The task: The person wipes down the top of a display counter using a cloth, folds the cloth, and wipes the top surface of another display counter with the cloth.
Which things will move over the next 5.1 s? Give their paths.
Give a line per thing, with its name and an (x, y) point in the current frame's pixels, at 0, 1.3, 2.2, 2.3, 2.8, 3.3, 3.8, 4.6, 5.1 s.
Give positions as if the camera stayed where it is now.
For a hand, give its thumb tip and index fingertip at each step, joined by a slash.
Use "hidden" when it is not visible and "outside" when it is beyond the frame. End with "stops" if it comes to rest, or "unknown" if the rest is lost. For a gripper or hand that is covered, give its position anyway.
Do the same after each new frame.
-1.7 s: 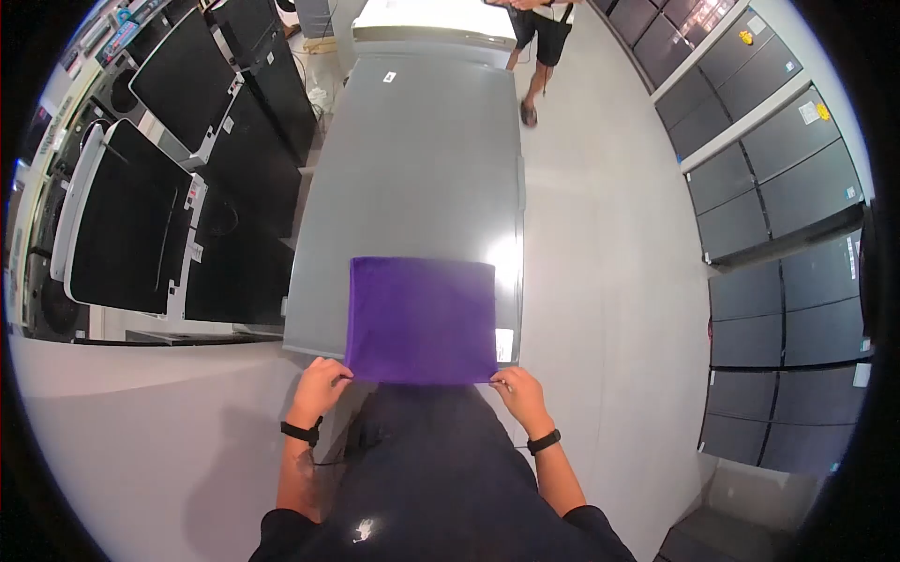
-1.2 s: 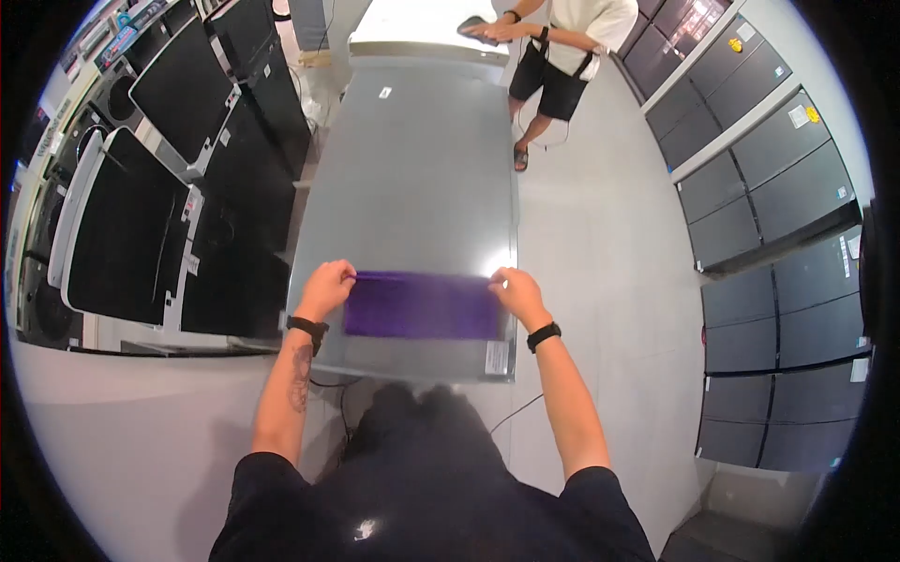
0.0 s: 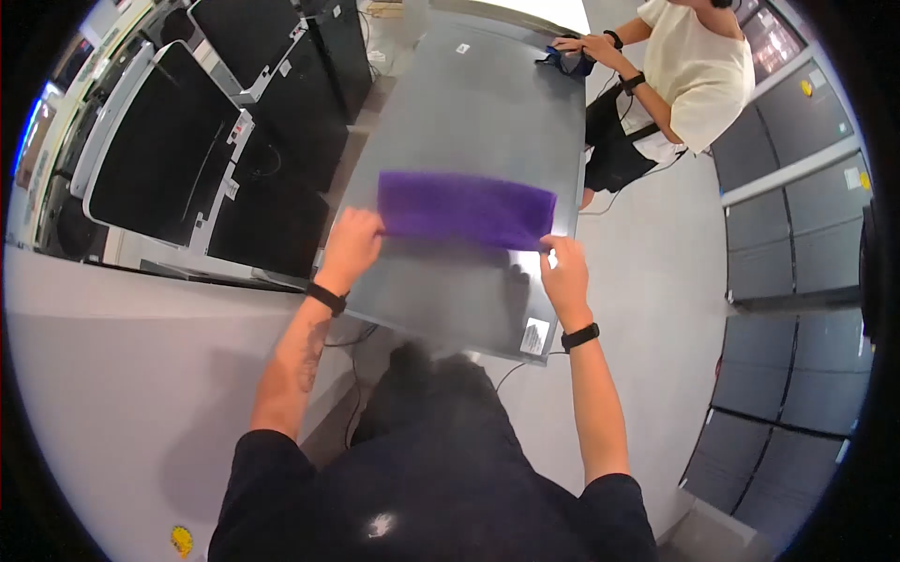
purple cloth: (465, 209) (458, 304) (374, 280) (370, 278) (443, 307) (525, 312) (499, 285) (520, 311) (546, 313)
left hand: (376, 236)/(378, 230) (443, 305)/(431, 270) (354, 278)/(350, 244) (345, 276)/(339, 241) (420, 307)/(405, 275) (520, 322)/(499, 302) (500, 300)/(463, 290) (518, 336)/(488, 342) (563, 330)/(533, 342)

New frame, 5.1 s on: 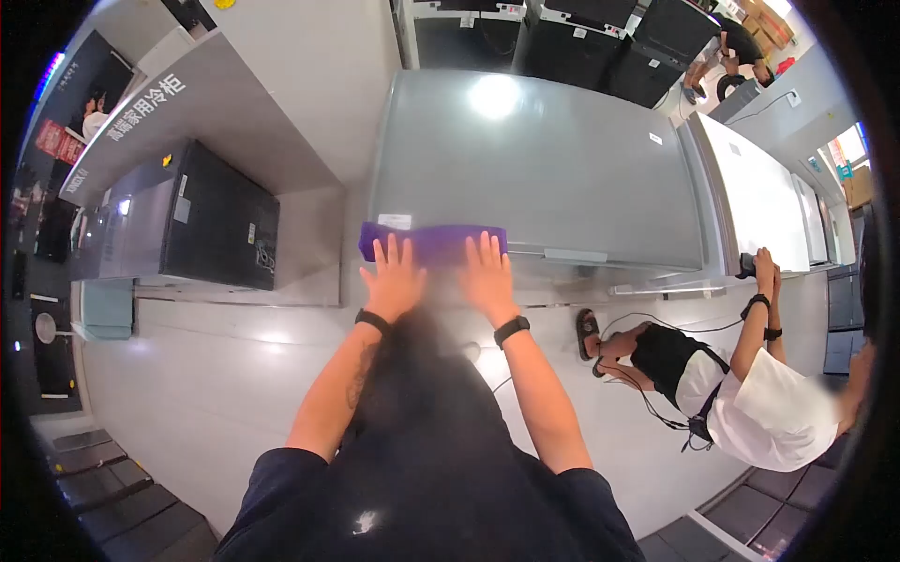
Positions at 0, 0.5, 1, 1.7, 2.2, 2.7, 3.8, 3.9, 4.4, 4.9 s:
purple cloth: (435, 246) (435, 245) (436, 216) (435, 241) (437, 194) (441, 127) (441, 85) (441, 88) (452, 156) (466, 223)
left hand: (421, 274)/(403, 241) (430, 266)/(410, 230) (433, 219)/(414, 190) (428, 253)/(411, 223) (438, 219)/(424, 173) (443, 146)/(434, 110) (447, 90)/(432, 71) (448, 96)/(432, 76) (461, 172)/(441, 138) (477, 246)/(454, 203)
right hand: (459, 271)/(472, 239) (457, 272)/(475, 239) (449, 233)/(470, 203) (446, 270)/(471, 238) (441, 217)/(466, 181) (446, 149)/(468, 119) (447, 91)/(471, 78) (448, 97)/(471, 83) (463, 178)/(479, 152) (477, 256)/(495, 220)

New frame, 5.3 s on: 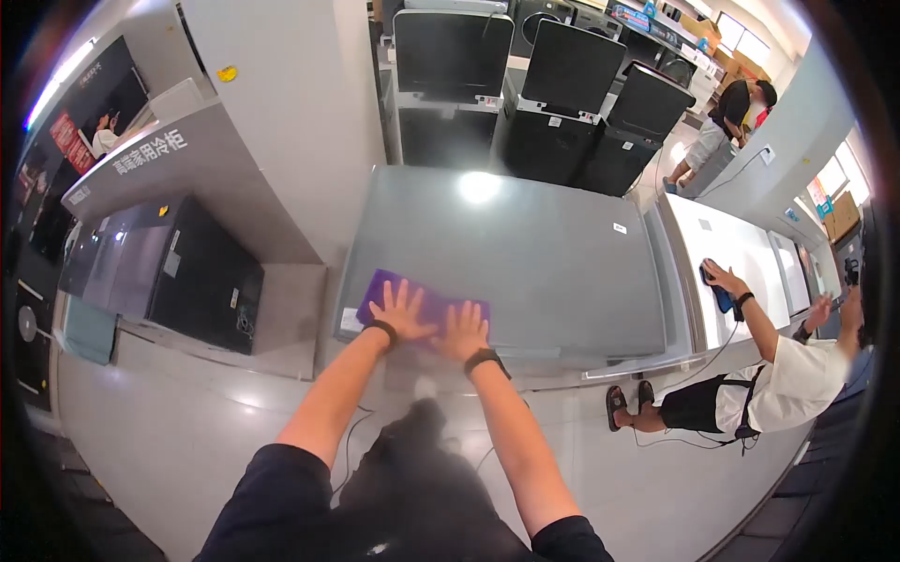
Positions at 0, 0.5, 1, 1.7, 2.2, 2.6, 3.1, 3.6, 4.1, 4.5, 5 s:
purple cloth: (426, 309) (429, 238) (435, 194) (451, 235) (485, 325) (484, 301) (491, 220) (498, 211) (526, 303) (562, 344) (604, 337)
left hand: (435, 334)/(417, 294) (438, 255)/(419, 222) (445, 191)/(420, 177) (461, 241)/(440, 218) (493, 332)/(467, 304) (498, 307)/(466, 279) (502, 225)/(475, 204) (505, 215)/(482, 197) (536, 313)/(512, 286) (569, 351)/(543, 323) (604, 365)/(606, 323)

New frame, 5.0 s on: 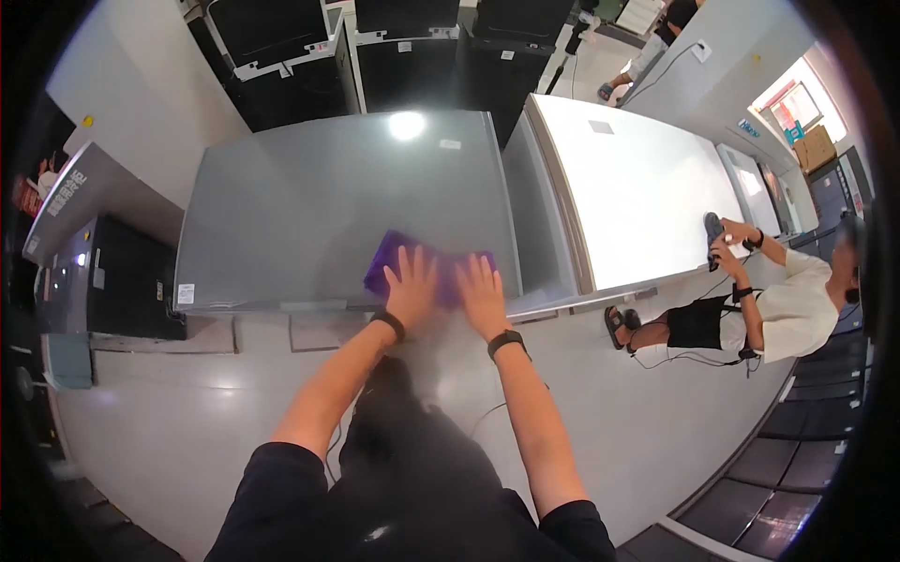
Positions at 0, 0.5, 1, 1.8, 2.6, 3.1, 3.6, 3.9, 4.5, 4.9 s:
purple cloth: (433, 275) (440, 270) (445, 272) (450, 275) (203, 300) (202, 231) (205, 189) (208, 195) (199, 220) (197, 296)
left hand: (441, 309)/(431, 258) (458, 307)/(445, 257) (460, 307)/(449, 259) (450, 300)/(453, 279) (204, 323)/(193, 299) (199, 265)/(188, 248) (198, 227)/(189, 212) (199, 230)/(192, 220) (191, 255)/(186, 249) (197, 345)/(194, 334)
right hand: (463, 303)/(460, 264) (475, 297)/(468, 259) (476, 300)/(474, 263) (478, 296)/(481, 263) (218, 317)/(217, 276) (206, 236)/(218, 200) (208, 174)/(215, 152) (211, 168)/(217, 159) (200, 189)/(202, 178) (185, 284)/(186, 266)

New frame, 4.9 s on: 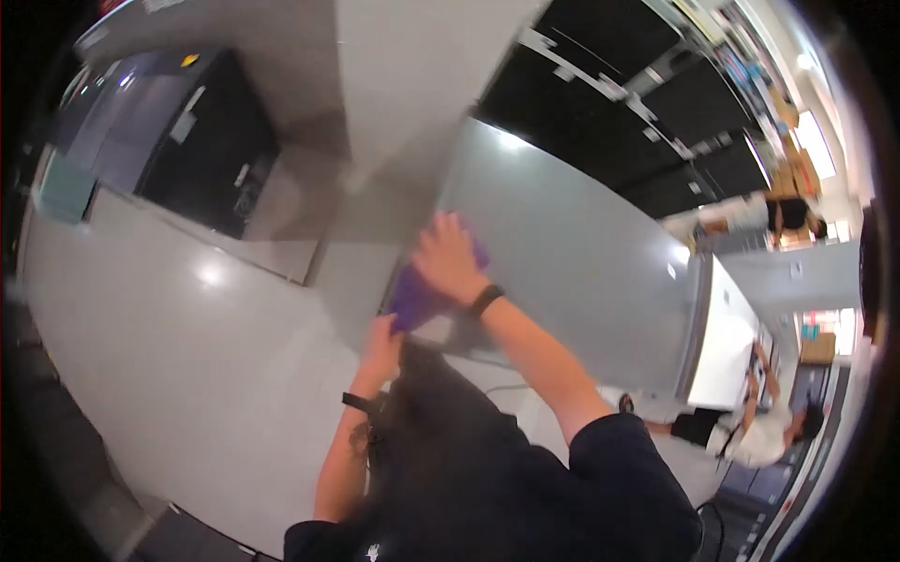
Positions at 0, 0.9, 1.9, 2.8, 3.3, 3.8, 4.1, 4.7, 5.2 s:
purple cloth: (430, 280) (435, 326) (574, 344) (644, 341) (640, 351) (638, 363) (640, 360) (641, 365) (641, 369)
left hand: (396, 332)/(392, 315) (396, 328)/(396, 306) (564, 342)/(557, 328) (645, 339)/(645, 326) (633, 360)/(633, 335) (621, 374)/(632, 348) (627, 367)/(633, 344) (622, 376)/(635, 348) (623, 382)/(635, 360)
right hand: (420, 256)/(425, 231) (458, 326)/(470, 303) (593, 342)/(612, 328) (660, 336)/(671, 330) (650, 355)/(661, 343) (647, 370)/(660, 357) (652, 367)/(663, 353) (656, 376)/(663, 367) (656, 381)/(661, 374)

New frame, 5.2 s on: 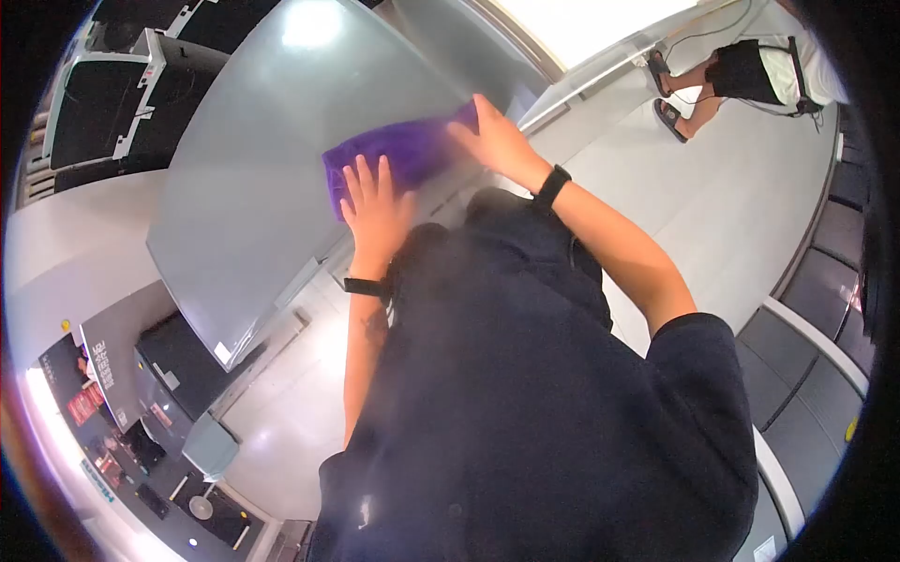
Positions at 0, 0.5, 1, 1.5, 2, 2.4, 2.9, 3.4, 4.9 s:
purple cloth: (401, 155) (393, 138) (393, 133) (362, 73) (330, 28) (324, 12) (333, 63) (333, 158) (284, 251)
left hand: (408, 195)/(381, 158) (396, 162)/(368, 132) (397, 152)/(368, 122) (377, 82)/(350, 60) (351, 27)/(324, 24) (340, 13)/(314, 11) (349, 75)/(320, 63) (338, 200)/(311, 181) (273, 276)/(259, 250)
right hand: (451, 128)/(478, 93) (439, 96)/(460, 77) (429, 82)/(448, 71) (380, 37)/(395, 37) (341, 1)/(353, 6) outside (346, 30)/(342, 10) (352, 119)/(348, 87) (305, 229)/(291, 196)

